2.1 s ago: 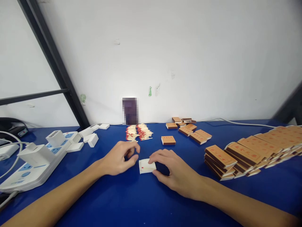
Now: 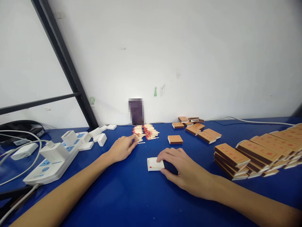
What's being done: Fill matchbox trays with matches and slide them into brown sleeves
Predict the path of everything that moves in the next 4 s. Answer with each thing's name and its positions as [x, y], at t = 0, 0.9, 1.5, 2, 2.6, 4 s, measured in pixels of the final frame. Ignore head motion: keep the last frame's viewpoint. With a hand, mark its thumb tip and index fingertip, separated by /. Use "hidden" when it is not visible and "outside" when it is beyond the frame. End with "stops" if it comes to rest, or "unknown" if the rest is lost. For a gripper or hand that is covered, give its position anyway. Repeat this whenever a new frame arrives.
red-tipped wooden match: [141, 143] [137, 143] [151, 150] [157, 164] [155, 165] hidden
red-tipped wooden match: hidden hidden hidden hidden [140, 144] [146, 154]
left hand: [137, 142]/[136, 145] [136, 144]/[135, 144] [149, 149]/[149, 151] [159, 159]/[161, 162] [137, 144]/[138, 145] [146, 155]/[144, 156]
right hand: [164, 170]/[158, 167] [165, 170]/[161, 170] [164, 170]/[154, 158] [164, 171]/[154, 152] [163, 171]/[159, 172] [163, 172]/[154, 154]

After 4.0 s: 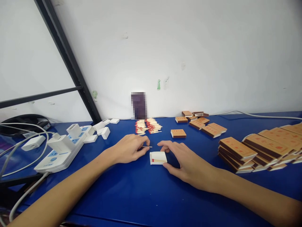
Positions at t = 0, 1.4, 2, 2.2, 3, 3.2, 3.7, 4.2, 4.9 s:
red-tipped wooden match: hidden [141, 136] [158, 155] [158, 155] [158, 155] [158, 155] hidden hidden hidden
red-tipped wooden match: hidden hidden hidden hidden [143, 136] [152, 144] [158, 157] hidden hidden
left hand: [148, 148]/[146, 149] [137, 136]/[136, 138] [152, 144]/[149, 148] [138, 135]/[137, 136] [140, 136]/[139, 139] [148, 144]/[146, 148] [139, 134]/[139, 135] stops
right hand: [165, 164]/[156, 147] [165, 164]/[158, 155] [165, 163]/[156, 144] [166, 163]/[156, 144] [166, 163]/[160, 161] [166, 163]/[160, 153] [166, 163]/[156, 144] stops

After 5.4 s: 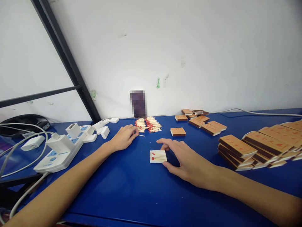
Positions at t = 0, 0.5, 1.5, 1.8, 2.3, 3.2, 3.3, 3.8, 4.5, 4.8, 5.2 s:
red-tipped wooden match: [141, 136] [159, 155] hidden hidden hidden hidden hidden hidden hidden hidden hidden
red-tipped wooden match: hidden hidden [143, 136] [158, 154] hidden hidden hidden hidden hidden hidden hidden
red-tipped wooden match: hidden hidden hidden hidden hidden [138, 134] [138, 134] [160, 156] hidden hidden hidden
red-tipped wooden match: hidden hidden hidden hidden hidden [145, 132] [145, 132] [145, 132] [148, 134] [159, 155] hidden
left hand: [138, 133]/[137, 136] [156, 151]/[154, 154] [140, 135]/[139, 137] [153, 149]/[152, 152] [149, 141]/[147, 144] [135, 133]/[134, 135] [136, 133]/[135, 136] [157, 150]/[154, 154] [145, 135]/[143, 137] [156, 153]/[152, 155] [152, 134]/[151, 134]
right hand: [166, 161]/[156, 143] [166, 161]/[157, 139] [165, 162]/[159, 158] [166, 163]/[158, 148] [166, 162]/[159, 158] [166, 162]/[157, 158] [166, 162]/[156, 156] [166, 162]/[156, 140] [166, 163]/[157, 150] [166, 162]/[157, 141] [167, 162]/[156, 141]

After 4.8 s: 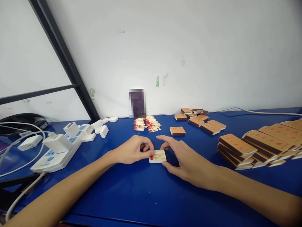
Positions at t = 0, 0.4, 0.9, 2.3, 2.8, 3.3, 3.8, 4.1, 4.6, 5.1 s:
red-tipped wooden match: hidden hidden hidden hidden [153, 139] [156, 140] [156, 142] [160, 153] hidden hidden
left hand: [156, 152]/[151, 154] [151, 133]/[150, 133] [150, 134]/[149, 136] [149, 134]/[149, 134] [148, 139]/[147, 142] [153, 140]/[156, 141] [153, 140]/[153, 144] [158, 149]/[157, 152] [154, 137]/[156, 133] [149, 137]/[148, 139]
right hand: [166, 161]/[156, 140] [166, 161]/[155, 140] [166, 162]/[157, 147] [165, 162]/[158, 159] [166, 161]/[156, 143] [165, 162]/[157, 147] [166, 161]/[158, 147] [166, 161]/[157, 142] stops

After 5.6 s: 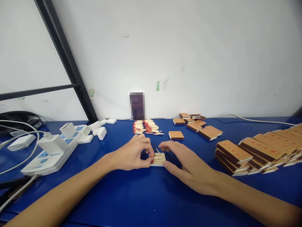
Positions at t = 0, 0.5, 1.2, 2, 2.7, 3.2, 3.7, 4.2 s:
red-tipped wooden match: hidden hidden hidden hidden hidden [156, 135] [161, 157] hidden
left hand: [151, 160]/[151, 161] [148, 145]/[149, 148] [147, 140]/[148, 134] [149, 143]/[148, 146] [155, 135]/[154, 134] [153, 135]/[151, 136] [155, 159]/[154, 160] [151, 143]/[151, 140]
right hand: [164, 162]/[158, 150] [163, 164]/[157, 158] [163, 165]/[157, 158] [166, 166]/[155, 149] [167, 166]/[155, 146] [167, 167]/[156, 149] [167, 167]/[156, 144] [167, 166]/[160, 163]

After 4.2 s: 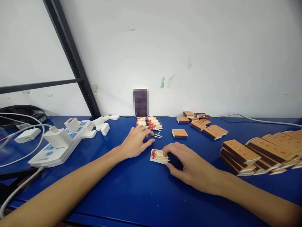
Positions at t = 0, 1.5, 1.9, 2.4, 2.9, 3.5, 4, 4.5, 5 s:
red-tipped wooden match: [158, 136] [157, 138] [158, 140] [160, 153] hidden hidden hidden hidden hidden
left hand: [155, 140]/[154, 137] [155, 137]/[154, 139] [154, 141]/[154, 143] [152, 154]/[153, 153] [157, 159]/[159, 152] [158, 161]/[158, 155] [160, 159]/[159, 156] [162, 159]/[158, 158] [159, 156]/[155, 156]
right hand: [170, 163]/[164, 160] [168, 162]/[161, 161] [170, 163]/[162, 150] [170, 162]/[161, 157] [170, 161]/[160, 154] [171, 162]/[161, 158] [171, 163]/[162, 160] [171, 165]/[163, 161] [171, 164]/[157, 158]

